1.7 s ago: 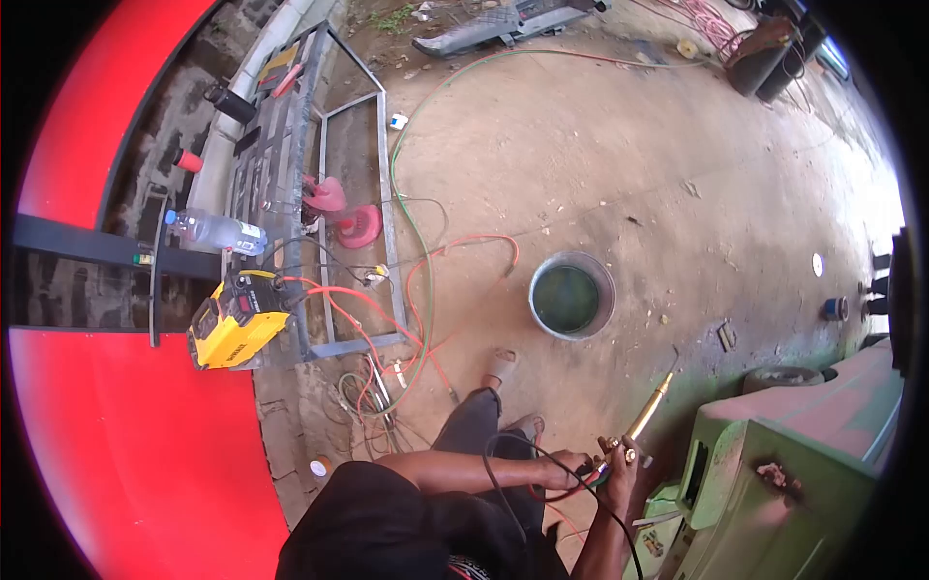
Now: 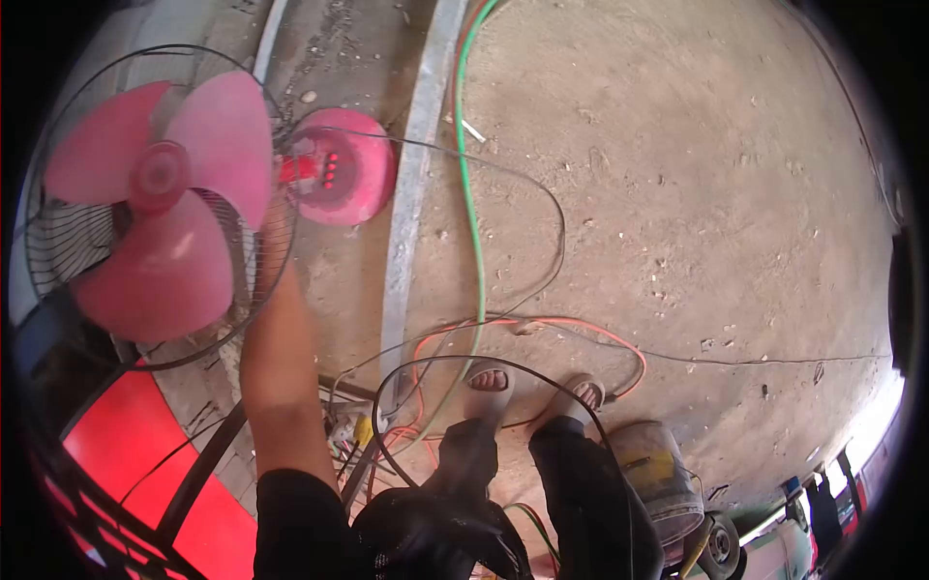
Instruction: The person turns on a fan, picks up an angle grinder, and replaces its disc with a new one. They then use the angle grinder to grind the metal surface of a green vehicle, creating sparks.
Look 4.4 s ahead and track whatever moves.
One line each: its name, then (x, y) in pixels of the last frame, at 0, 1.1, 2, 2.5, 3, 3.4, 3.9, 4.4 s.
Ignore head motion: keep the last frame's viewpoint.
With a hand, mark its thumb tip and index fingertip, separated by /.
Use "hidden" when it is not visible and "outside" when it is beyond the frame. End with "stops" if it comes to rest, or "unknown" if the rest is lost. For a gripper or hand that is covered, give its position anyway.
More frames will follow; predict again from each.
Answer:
pink electric fan: (218, 186) (604, 332) (561, 263) (603, 289) (615, 275) (553, 229) (580, 260) (627, 324)
left hand: (275, 155)/(268, 151) (571, 110)/(558, 74) (513, 236)/(501, 205) (563, 241)/(555, 208) (593, 191)/(548, 169) (570, 178)/(514, 164) (573, 212)/(536, 201) (509, 549)/(514, 505)
right hand: (673, 576)/(666, 579) outside outside outside outside outside outside outside

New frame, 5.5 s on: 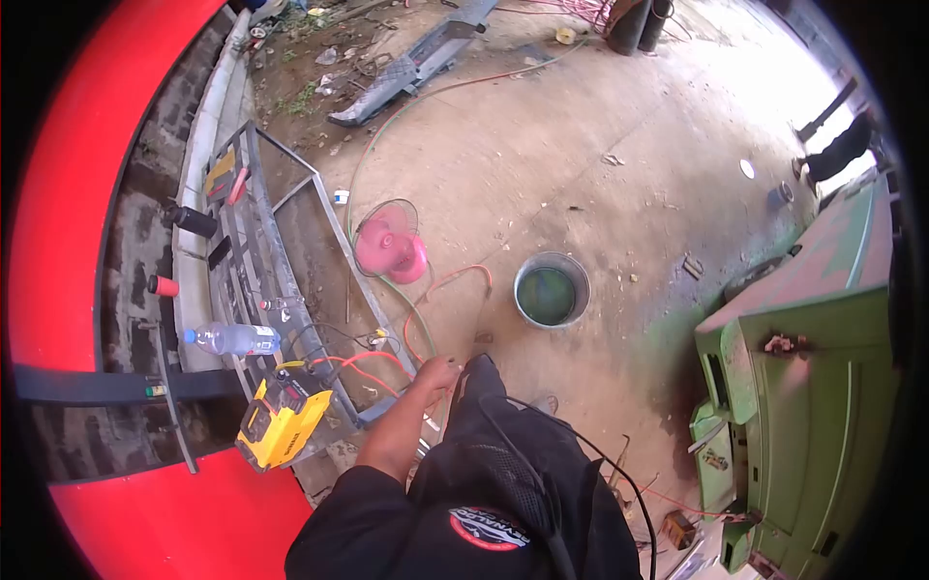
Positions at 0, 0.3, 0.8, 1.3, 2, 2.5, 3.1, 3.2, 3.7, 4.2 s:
brass gas welding torch: (617, 467) (623, 442) (642, 433) (669, 456) (674, 484) (638, 527) (644, 491) (644, 485) (635, 479) (635, 479)
hammer with yellow and black handle: hidden hidden (641, 472) (668, 493) (634, 460) (641, 423) (652, 450) (654, 445) (638, 447) (636, 447)
left hand: (462, 364)/(454, 355) (451, 358)/(444, 356) (518, 310)/(513, 304) (623, 423)/(619, 410) (623, 461)/(618, 460) (637, 433)/(637, 426) (650, 449)/(651, 450) (650, 446)/(652, 447) (611, 463)/(623, 459) (603, 474)/(609, 467)
right hand: (605, 475)/(606, 472) (603, 459)/(607, 456) (615, 467)/(619, 464) (650, 488)/(653, 483) (655, 504)/(662, 500) (640, 542)/(629, 535) (644, 507)/(632, 506) (644, 501)/(633, 498) (611, 516)/(602, 512) (586, 550)/(575, 552)

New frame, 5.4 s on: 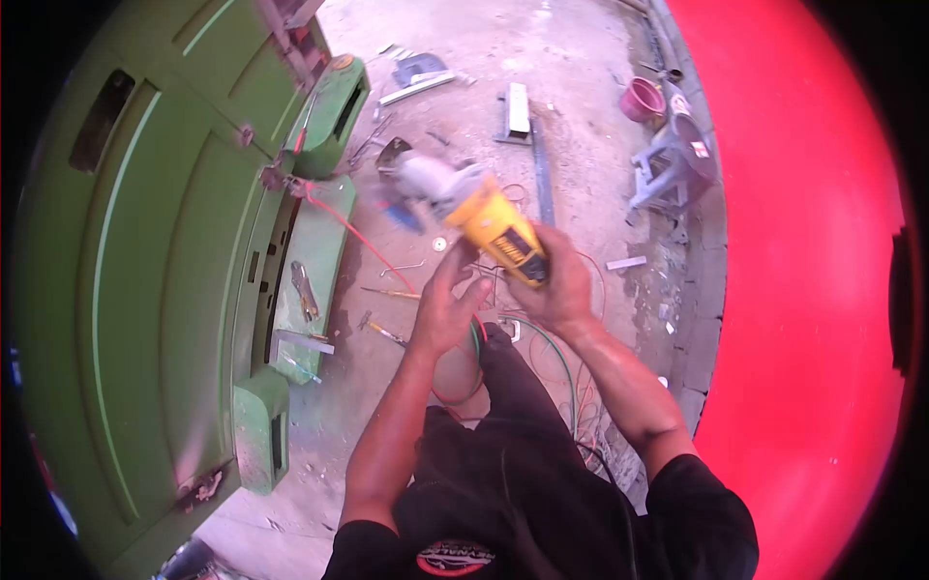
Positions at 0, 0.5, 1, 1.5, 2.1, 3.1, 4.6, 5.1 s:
yellow angle grinder: (479, 217) (340, 183) (451, 253) (463, 310) (414, 295) (323, 481) (340, 455) (331, 448)
small low metal stool: (515, 113) (515, 113) (515, 113) (514, 116) (559, 166) hidden (372, 466) hidden
left hand: (483, 275)/(469, 245) (376, 238)/(346, 204) (462, 269)/(439, 268) (478, 318)/(452, 331) (434, 302)/(407, 314) (351, 504)/(319, 478) (354, 470)/(339, 454) (354, 464)/(324, 451)
right hand: (510, 268)/(536, 221) (528, 209)/(543, 171) (520, 126)/(547, 123) (516, 128)/(540, 118) (597, 188)/(594, 166) (571, 465)/(580, 439) (491, 409)/(493, 398) (451, 355)/(451, 342)

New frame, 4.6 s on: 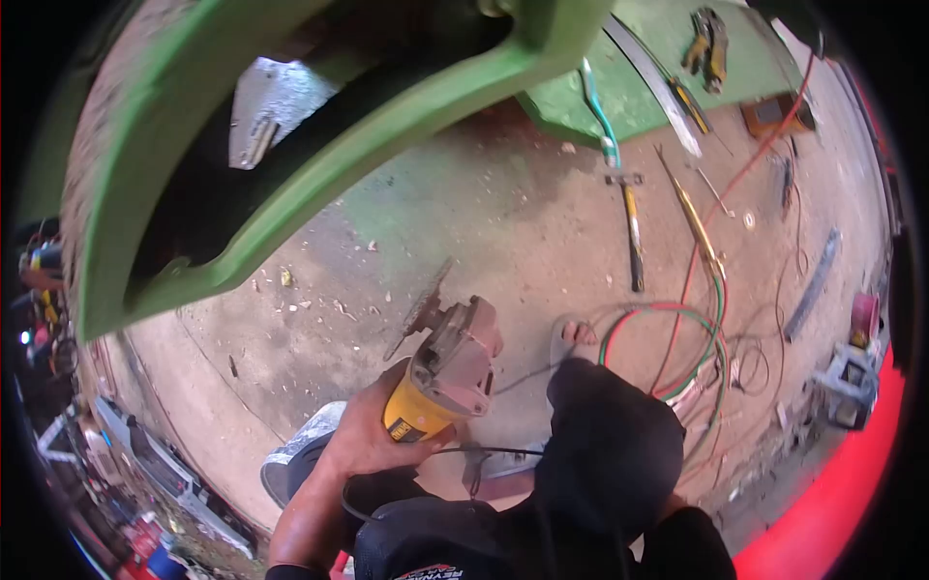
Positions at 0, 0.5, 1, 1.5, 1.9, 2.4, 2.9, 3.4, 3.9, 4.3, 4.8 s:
yellow angle grinder: (440, 377) (544, 421) (293, 502) (273, 490) (312, 481) (394, 556) (461, 565) outside (425, 409) hidden hidden
left hand: (438, 443)/(419, 360) (511, 479)/(476, 378) (365, 546)/(318, 478) (293, 522)/(237, 449) (362, 539)/(292, 459) (474, 579)/(327, 514) outside/(297, 521) (265, 429)/(248, 406) (251, 411)/(231, 393) unknown
right hand: (619, 445)/(628, 432) (673, 348)/(682, 332) (477, 523)/(453, 475) (437, 452)/(446, 387) (375, 521)/(360, 437) (453, 579)/(377, 456) (458, 564)/(429, 514) outside/(444, 506) (404, 478)/(406, 396) (203, 536)/(90, 522) (210, 460)/(117, 515)

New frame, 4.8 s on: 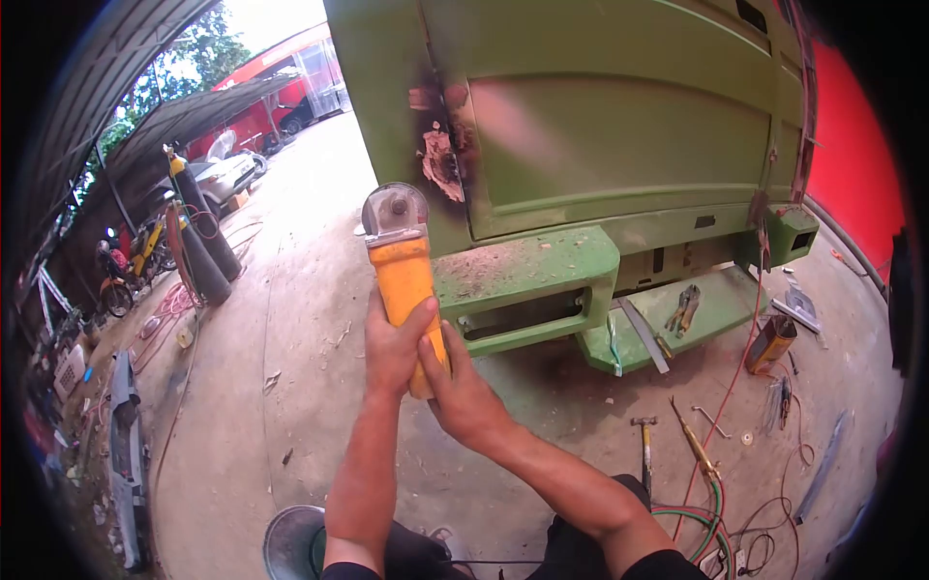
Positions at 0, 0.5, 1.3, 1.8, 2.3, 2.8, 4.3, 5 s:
yellow angle grinder: (406, 283) (426, 274) (423, 267) (421, 262) (420, 254) (418, 252) (428, 239) (449, 229)
left hand: (429, 294)/(409, 274) (445, 288)/(417, 262) (444, 275)/(415, 254) (441, 273)/(408, 248) (441, 265)/(406, 242) (439, 266)/(408, 240) (445, 249)/(426, 228) (467, 241)/(443, 216)
right hand: (433, 382)/(416, 334) (409, 379)/(444, 305) (407, 363)/(446, 292) (398, 355)/(443, 285) (401, 349)/(443, 279) (398, 345)/(442, 274) (412, 337)/(452, 263) (422, 326)/(468, 254)

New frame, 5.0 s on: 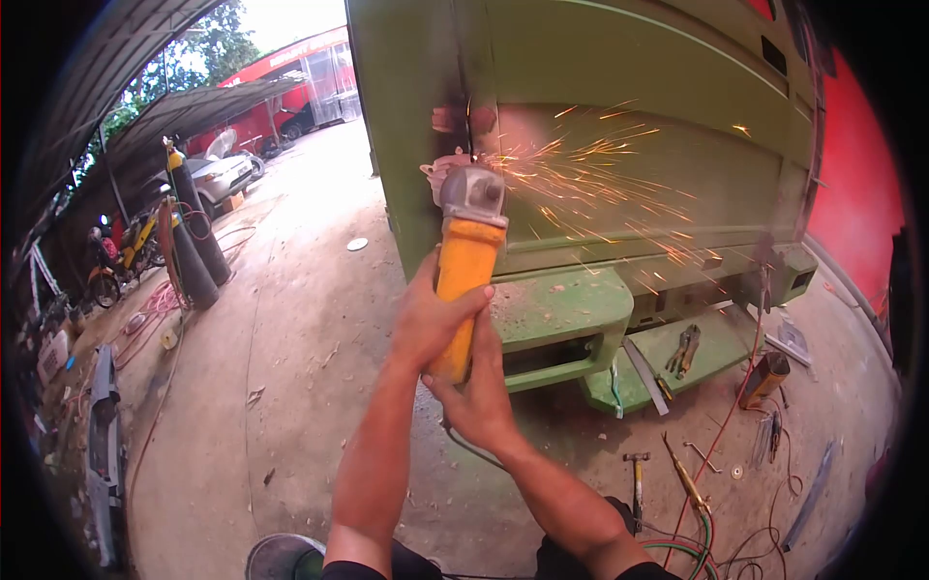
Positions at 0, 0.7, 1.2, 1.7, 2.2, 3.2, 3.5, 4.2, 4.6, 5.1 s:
yellow angle grinder: (466, 268) (453, 277) (446, 301) (443, 297) (431, 291) (444, 319) (454, 317) (469, 314) (435, 293) (471, 314)
left hand: (486, 283)/(459, 252) (472, 290)/(453, 265) (466, 312)/(446, 286) (463, 312)/(431, 278) (453, 309)/(422, 278) (460, 334)/(429, 298) (475, 332)/(448, 294) (488, 327)/(461, 296) (459, 307)/(431, 280) (486, 331)/(472, 301)
right hand: (430, 371)/(486, 298) (430, 382)/(479, 306) (426, 401)/(472, 325) (412, 397)/(467, 325) (404, 397)/(458, 323) (403, 413)/(461, 344) unknown

